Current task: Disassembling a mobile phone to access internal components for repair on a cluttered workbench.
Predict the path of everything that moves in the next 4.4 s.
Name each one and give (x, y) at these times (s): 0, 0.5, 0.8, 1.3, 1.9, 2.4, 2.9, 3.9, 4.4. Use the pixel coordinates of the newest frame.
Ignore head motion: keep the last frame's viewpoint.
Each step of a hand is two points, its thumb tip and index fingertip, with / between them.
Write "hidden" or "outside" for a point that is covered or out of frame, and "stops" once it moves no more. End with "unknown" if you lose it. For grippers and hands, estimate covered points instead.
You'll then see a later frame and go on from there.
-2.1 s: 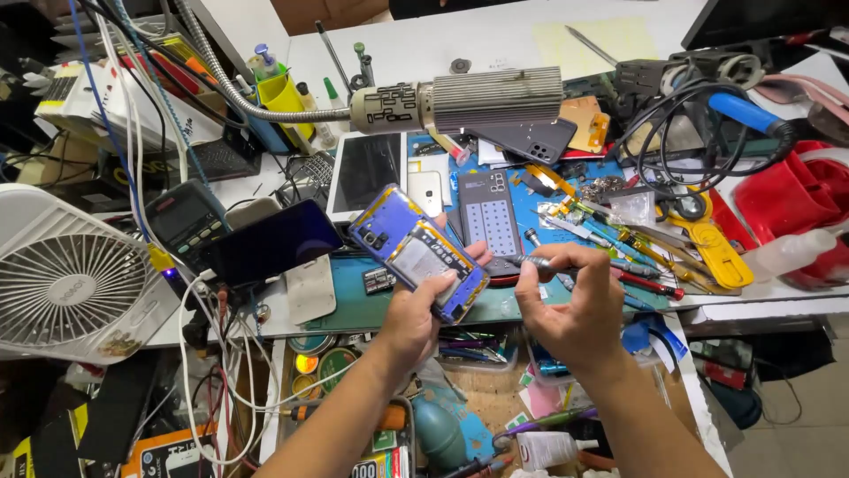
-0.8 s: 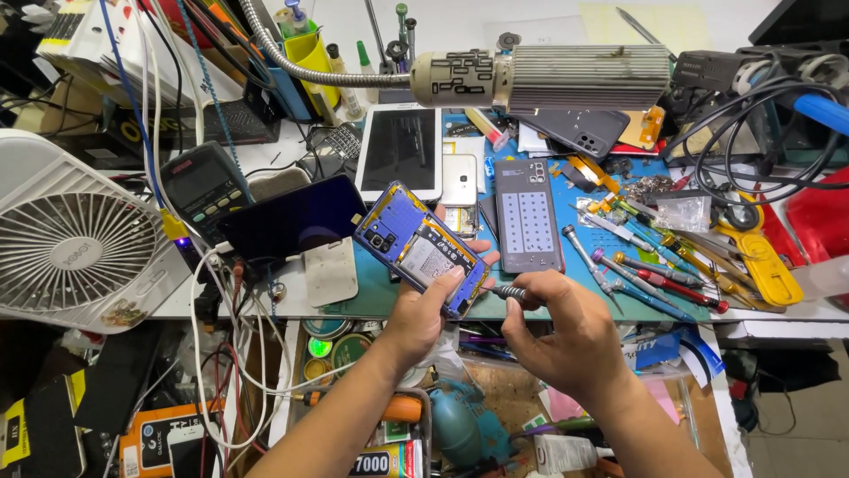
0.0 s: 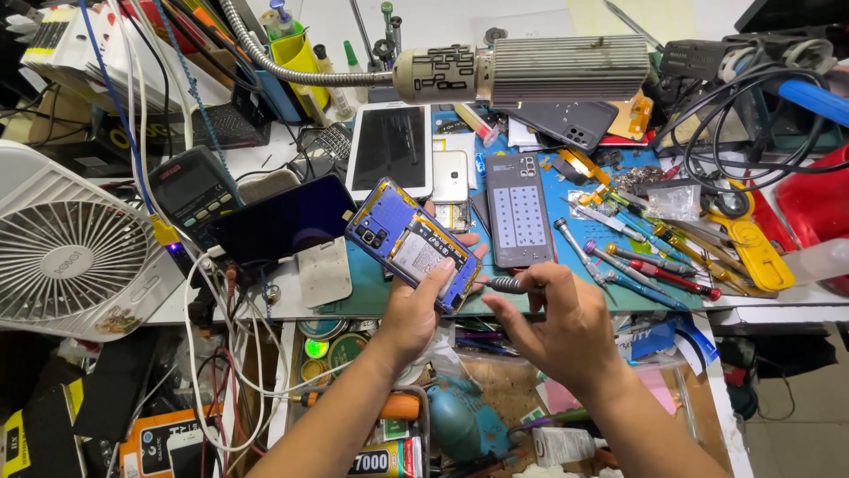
blue phone with exposed battery: (413, 244) (413, 244) (414, 245) (473, 234) (434, 230) stops
gray precision screwdriver: (509, 284) (521, 281) (562, 252) (578, 247) (538, 285) (530, 285) (524, 292) (532, 277) (531, 277)
left hand: (450, 262)/(460, 236) (452, 259)/(460, 232) (451, 262)/(456, 229) (503, 263)/(508, 216) (467, 246)/(479, 216) (467, 245)/(481, 224) (468, 245)/(480, 224) (468, 242)/(477, 221) (468, 242)/(475, 218)
right hand: (498, 295)/(526, 289) (509, 284)/(530, 288) (557, 248)/(582, 258) (562, 244)/(582, 250) (519, 282)/(545, 291) (520, 287)/(542, 292) (519, 293)/(528, 300) (522, 285)/(546, 279) (525, 281)/(544, 283)

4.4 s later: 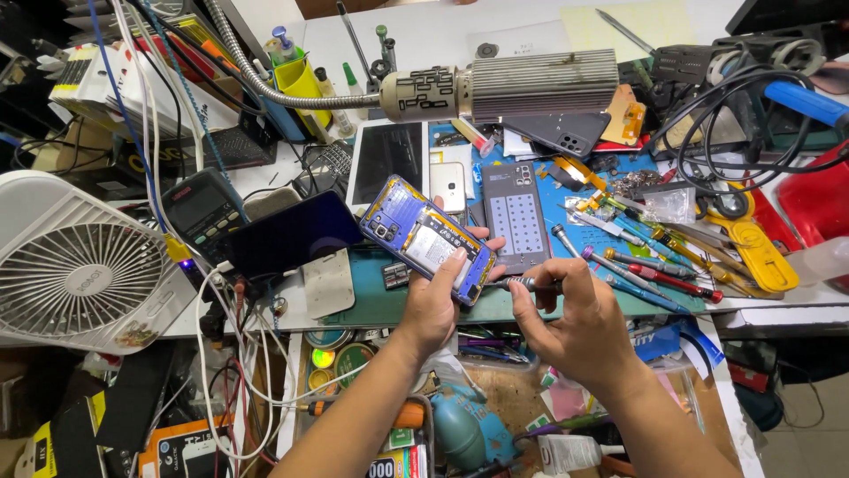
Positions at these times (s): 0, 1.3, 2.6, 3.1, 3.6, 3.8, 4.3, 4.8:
blue phone with exposed battery: (427, 239) (439, 243) (424, 238) (425, 238) (425, 236) (427, 237) (456, 249) (456, 249)
gray precision screwdriver: (525, 283) (557, 271) (505, 299) (513, 294) (527, 292) (563, 260) (557, 261) (578, 258)
left hand: (462, 251)/(470, 227) (472, 264)/(465, 210) (458, 247)/(430, 201) (461, 248)/(429, 200) (462, 244)/(470, 223) (461, 246)/(473, 225) (482, 273)/(493, 233) (481, 280)/(481, 216)
right hand: (520, 287)/(538, 289) (546, 270)/(569, 278) (502, 322)/(502, 290) (525, 313)/(532, 299) (517, 292)/(542, 299) (561, 258)/(587, 271) (547, 261)/(571, 266) (567, 257)/(588, 265)

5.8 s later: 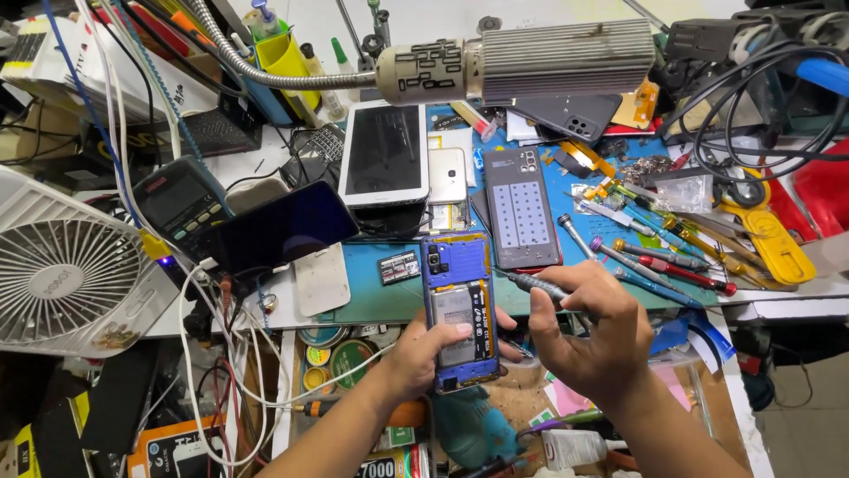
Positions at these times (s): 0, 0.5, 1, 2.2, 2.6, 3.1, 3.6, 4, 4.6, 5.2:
blue phone with exposed battery: (459, 312) (476, 324) (479, 330) (478, 332) (479, 333) (480, 330) (472, 322) (487, 263) (475, 280) (482, 310)
gray precision screwdriver: (539, 285) (509, 314) (509, 311) (509, 310) (516, 300) (516, 297) (577, 257) (585, 244) (595, 245) (576, 264)
left hand: (471, 327)/(503, 312) (481, 332)/(490, 306) (486, 338)/(492, 307) (483, 351)/(493, 326) (483, 346)/(496, 313) (486, 345)/(498, 321) (482, 329)/(508, 312) (497, 284)/(510, 222) (480, 301)/(505, 246) (484, 330)/(520, 293)
right hand: (535, 302)/(570, 301) (501, 336)/(542, 335) (503, 332)/(541, 329) (507, 330)/(534, 325) (497, 334)/(535, 300) (512, 321)/(542, 299) (566, 261)/(599, 258) (573, 244)/(594, 251) (590, 244)/(619, 253) (564, 268)/(603, 282)

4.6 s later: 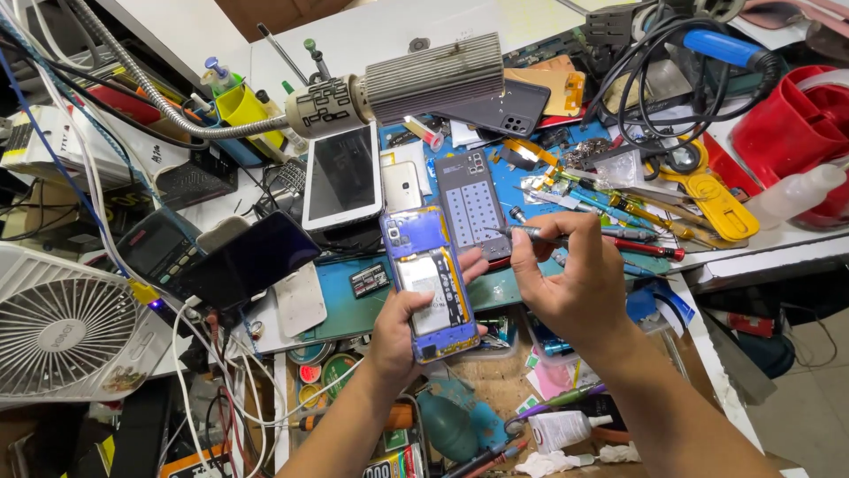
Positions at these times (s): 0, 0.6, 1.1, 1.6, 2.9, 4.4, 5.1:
blue phone with exposed battery: (430, 283) (436, 309) (434, 311) (404, 297) (393, 286) (391, 274) (390, 274)
gray precision screwdriver: (528, 234) (505, 254) (550, 212) (582, 202) (546, 211) stops
green and white blade packet: hidden hidden hidden (589, 370) (589, 370) (589, 370) (616, 377)
left hand: (435, 301)/(455, 247) (439, 328)/(471, 288) (428, 309)/(473, 278) (362, 283)/(436, 257) (355, 265)/(424, 245) (357, 263)/(422, 253) (356, 264)/(419, 254)
right hand: (520, 234)/(545, 238) (491, 260)/(524, 267) (540, 221)/(572, 225) (579, 210)/(590, 203) (693, 181)/(693, 180) (556, 407)/(555, 409) (662, 403)/(668, 419)

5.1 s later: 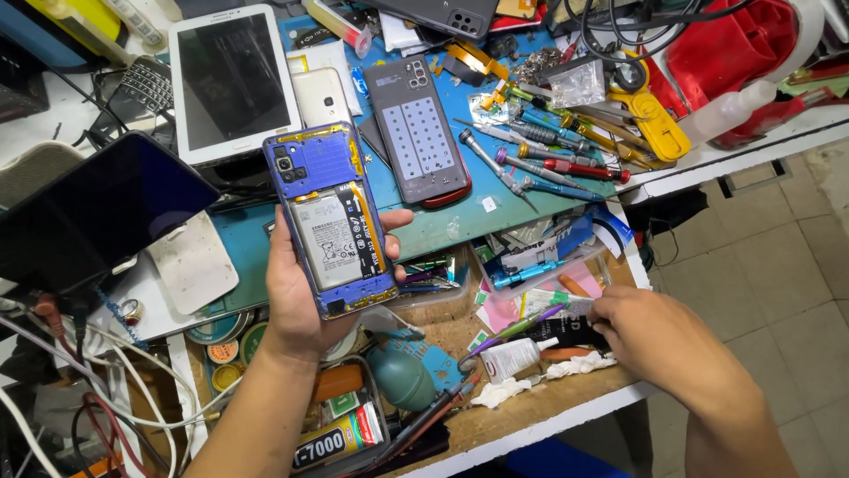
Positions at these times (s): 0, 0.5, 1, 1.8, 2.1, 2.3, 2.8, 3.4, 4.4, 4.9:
blue phone with exposed battery: (330, 219) (331, 216) (332, 216) (332, 215) (331, 212) (330, 214) (332, 219) (335, 222) (429, 273) (331, 215)
green and white blade packet: (573, 304) hidden hidden (562, 300) (533, 299) (541, 299) (556, 302) stops
left hand: (281, 210)/(366, 191) (284, 209)/(369, 194) (283, 207)/(368, 193) (283, 207)/(373, 189) (280, 206)/(373, 190) (279, 206)/(372, 190) (280, 208)/(371, 190) (265, 211)/(375, 192) (374, 266)/(475, 249) (258, 214)/(371, 180)
right hand: (603, 320)/(607, 333) (601, 323)/(600, 318) (594, 330)/(595, 316) (542, 344)/(511, 328) (558, 335)/(533, 313) (559, 350)/(544, 317) (543, 363)/(545, 365) (593, 219)/(588, 199) (599, 171)/(589, 168) (569, 183)/(567, 175)

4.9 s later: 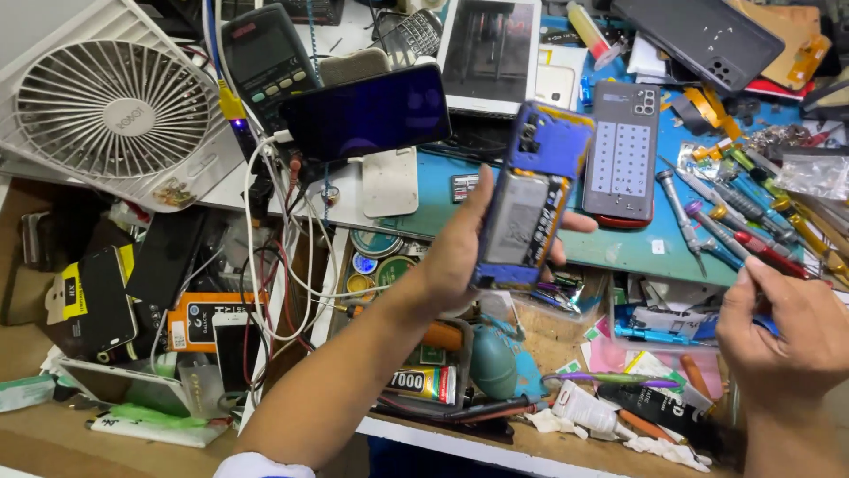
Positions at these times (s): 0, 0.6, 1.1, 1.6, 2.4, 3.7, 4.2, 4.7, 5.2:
blue phone with exposed battery: (533, 197) (495, 172) (489, 166) (487, 164) (550, 191) (537, 192) (559, 202) (574, 215) (582, 222)
left hand: (485, 170)/(577, 182) (451, 147)/(536, 161) (447, 150)/(528, 152) (450, 156)/(529, 139) (568, 262)/(537, 157) (564, 249)/(510, 162) (581, 257)/(528, 166) (588, 268)/(536, 178) (602, 292)/(540, 185)
right hand: (751, 269)/(754, 260) (759, 268)/(763, 261) (732, 273)/(731, 267) (732, 273)/(728, 270) (647, 285)/(648, 280) (576, 279)/(569, 286) (586, 273)/(619, 220) (603, 269)/(658, 211) (612, 270)/(679, 208)

